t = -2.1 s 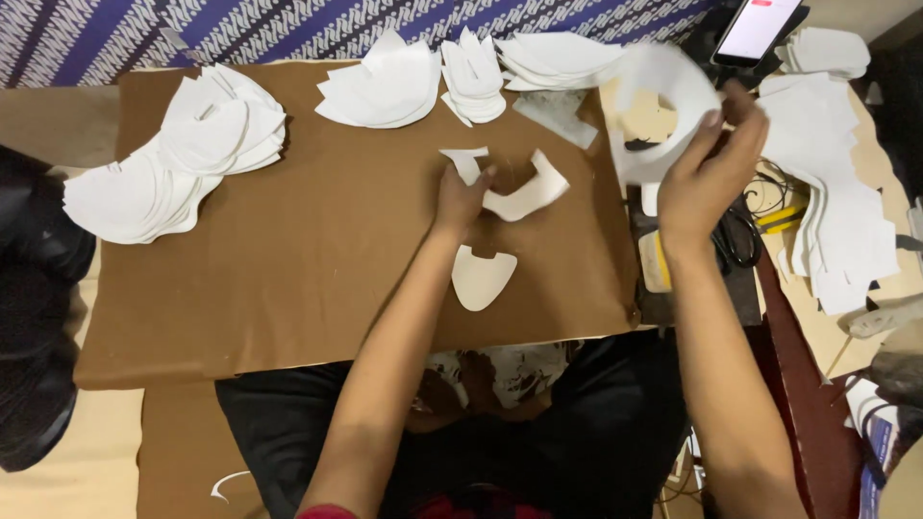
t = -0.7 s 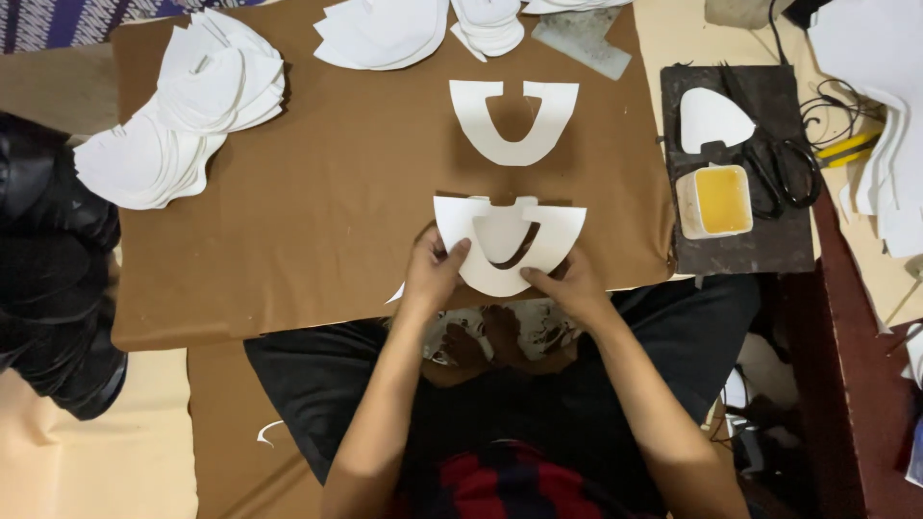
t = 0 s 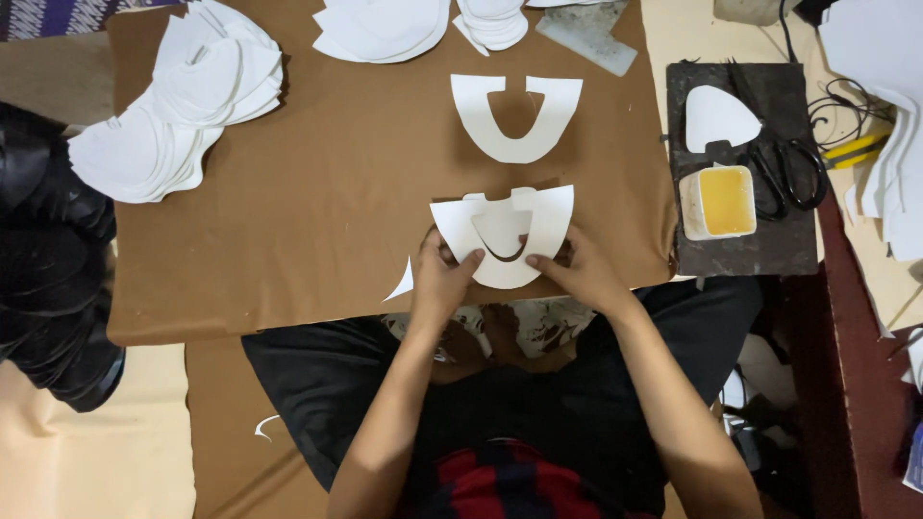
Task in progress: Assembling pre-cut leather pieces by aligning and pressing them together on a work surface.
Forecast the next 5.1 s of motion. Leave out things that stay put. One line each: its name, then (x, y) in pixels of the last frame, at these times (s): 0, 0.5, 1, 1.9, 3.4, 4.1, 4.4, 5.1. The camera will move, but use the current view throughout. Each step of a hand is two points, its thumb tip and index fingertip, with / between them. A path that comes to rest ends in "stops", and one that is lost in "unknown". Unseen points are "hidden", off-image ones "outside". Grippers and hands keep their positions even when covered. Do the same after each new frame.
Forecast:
white U-shaped leather piece: (505, 270) (503, 268) (504, 261) (502, 256) (506, 257) (504, 253) (508, 243) (492, 244)
left hand: (487, 247)/(464, 234) (487, 243)/(479, 239) (491, 247)/(476, 239) (494, 246)/(459, 226) (493, 271)/(504, 248) (488, 265)/(501, 251) (499, 280)/(504, 254) (518, 279)/(510, 248)
right hand: (522, 258)/(532, 231) (524, 262)/(535, 228) (521, 256)/(527, 226) (514, 246)/(531, 231) (516, 246)/(537, 236) (511, 243)/(534, 233) (512, 249)/(526, 239) (529, 244)/(522, 229)

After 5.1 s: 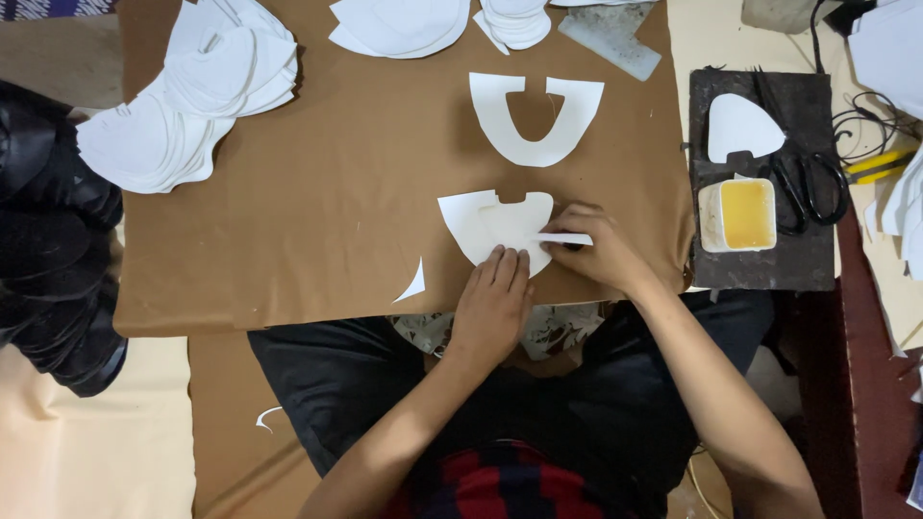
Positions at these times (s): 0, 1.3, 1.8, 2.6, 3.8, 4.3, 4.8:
white U-shaped leather piece: (508, 248) (519, 240) (521, 237) (507, 242) (510, 209) stops
left hand: (533, 285)/(526, 253) (541, 268)/(536, 249) (561, 261)/(554, 230) (564, 261)/(557, 231) (524, 276)/(528, 247) (532, 284)/(527, 246) (510, 278)/(513, 247)
right hand: (546, 249)/(539, 233) (558, 238)/(562, 225) (567, 216)/(569, 206) (549, 208)/(566, 191) (533, 214)/(544, 216) (532, 215)/(547, 224) (533, 222)/(544, 233)

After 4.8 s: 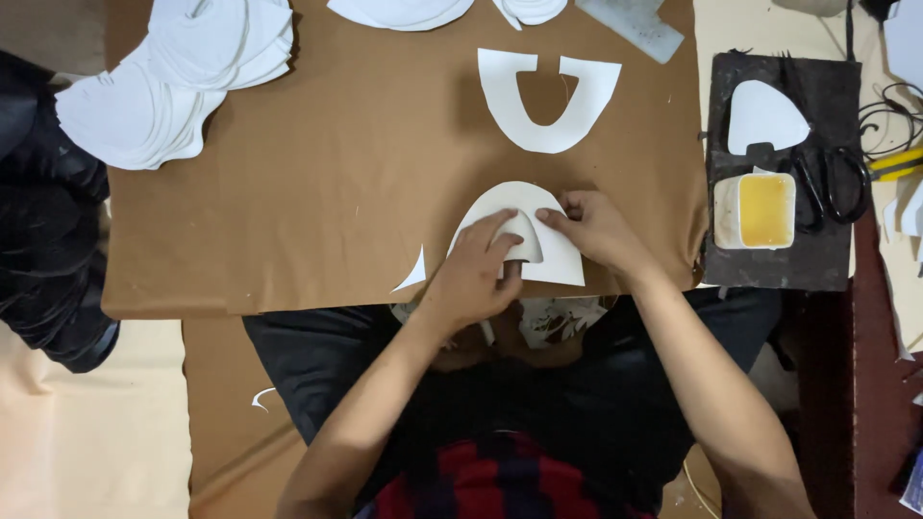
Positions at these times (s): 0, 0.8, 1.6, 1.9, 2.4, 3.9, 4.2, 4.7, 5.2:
left hand: (515, 272)/(519, 240) (504, 236)/(523, 207) (519, 251)/(540, 229) (518, 250)/(538, 232) (521, 253)/(540, 252) (464, 226)/(498, 206) (499, 288)/(493, 253) (552, 323)/(537, 268) (554, 312)/(545, 263)
right hand: (540, 214)/(551, 225) (554, 206)/(567, 195) (555, 251)/(559, 228) (566, 241)/(569, 237) (561, 248)/(562, 239) (546, 308)/(532, 275) (556, 266)/(565, 251) (551, 263)/(566, 266) (550, 245)/(569, 247)

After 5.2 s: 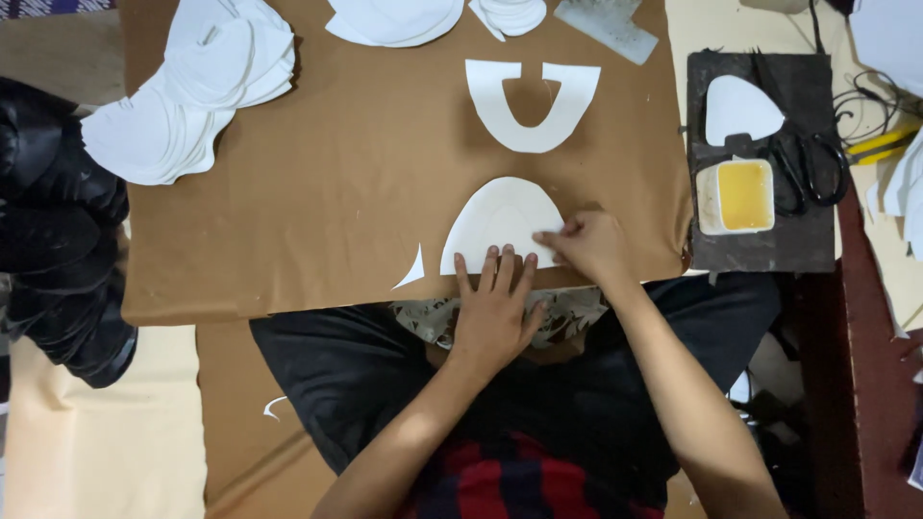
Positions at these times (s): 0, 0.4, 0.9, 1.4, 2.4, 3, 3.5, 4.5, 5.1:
white U-shaped leather piece: (508, 195) (502, 195) (498, 193) (506, 196) (513, 199) (508, 200) (501, 197) (525, 206) (441, 101)
white shield-shaped notched leather piece: (506, 229) (509, 232) (506, 233) (508, 229) (511, 232) (503, 231) (503, 236) (515, 233) (446, 88)
left hand: (547, 301)/(535, 254) (539, 301)/(537, 257) (478, 243)/(492, 209) (477, 242)/(493, 209) (487, 274)/(488, 213) (493, 280)/(473, 229) (488, 282)/(471, 263) (513, 203)/(511, 163) (455, 112)/(431, 110)
right hand: (540, 238)/(559, 240) (511, 203)/(530, 205) (499, 202)/(521, 207) (525, 212)/(546, 220) (525, 260)/(551, 257) (497, 260)/(524, 260) (467, 251)/(492, 248) (590, 181)/(596, 196) (593, 181)/(591, 199)

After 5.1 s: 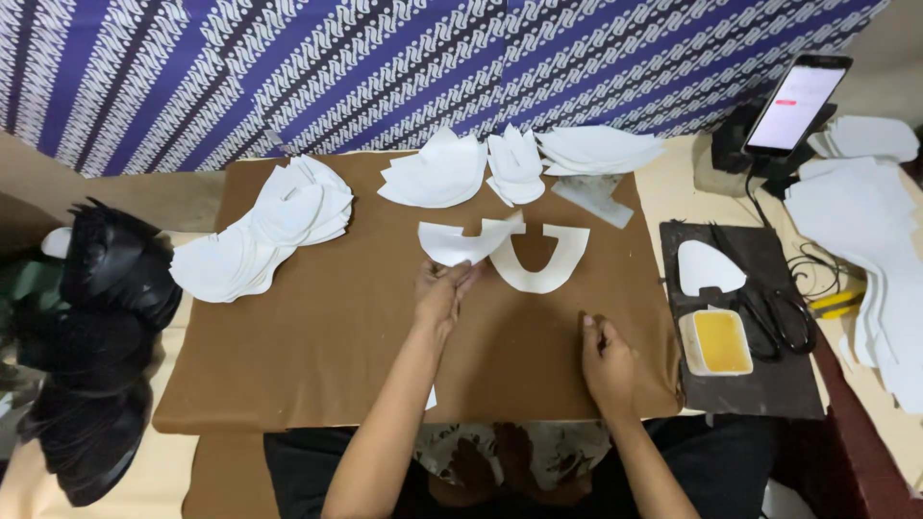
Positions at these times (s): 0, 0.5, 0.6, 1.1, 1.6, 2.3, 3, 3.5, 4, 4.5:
white U-shaped leather piece: (461, 251) (443, 174) (445, 187) stops
white U-shaped leather piece: (538, 280) (538, 280) (538, 280) (523, 281) (529, 285) (431, 305) (576, 340) (578, 343) (537, 388) (537, 385)
white shield-shaped notched leather piece: (466, 241) (445, 159) (448, 181) stops
white shield-shaped notched leather piece: (708, 268) (708, 268) (708, 268) (708, 268) (733, 275) (524, 338) (540, 357) stops
left hand: (472, 258)/(453, 255) (460, 196)/(455, 198) (484, 231)/(486, 231) (540, 296)/(534, 279) (536, 297)/(533, 296) (460, 313)/(462, 317) (523, 347)/(508, 340) (467, 318)/(535, 347) (529, 374)/(520, 359) (532, 368)/(522, 358)
right hand: (588, 319)/(588, 335) (581, 313)/(584, 320) (582, 319)/(583, 327) (628, 271)/(644, 266) (686, 254)/(691, 255) (549, 359)/(545, 345) (568, 327)/(577, 317) (561, 330)/(559, 318) (549, 375)/(556, 350) (550, 376)/(555, 349)

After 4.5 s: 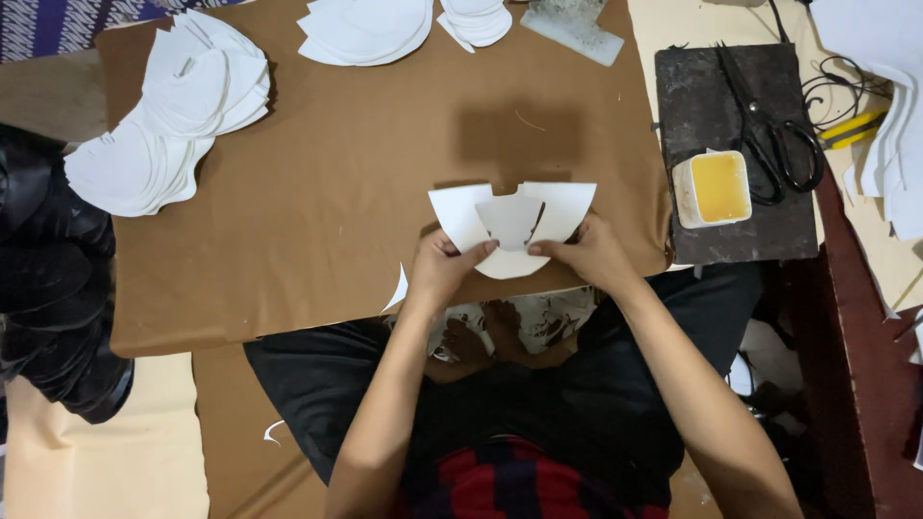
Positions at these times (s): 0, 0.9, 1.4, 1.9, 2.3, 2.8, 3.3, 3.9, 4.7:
white U-shaped leather piece: (512, 261) (513, 251) (514, 250) (512, 250) (504, 243) (502, 250) (500, 246) (499, 241) (497, 233)
left hand: (505, 244)/(494, 234) (498, 238)/(473, 223) (498, 238)/(469, 223) (496, 240)/(472, 231) (525, 270)/(521, 248) (540, 295)/(523, 255) (529, 283)/(523, 251) (531, 270)/(523, 238) (547, 248)/(532, 220)
right hand: (526, 250)/(531, 220) (521, 238)/(545, 226) (513, 234)/(541, 226) (513, 231)/(541, 226) (517, 231)/(540, 221) (541, 247)/(531, 236) (534, 233)/(543, 222) (523, 226)/(528, 211) (540, 213)/(541, 199)

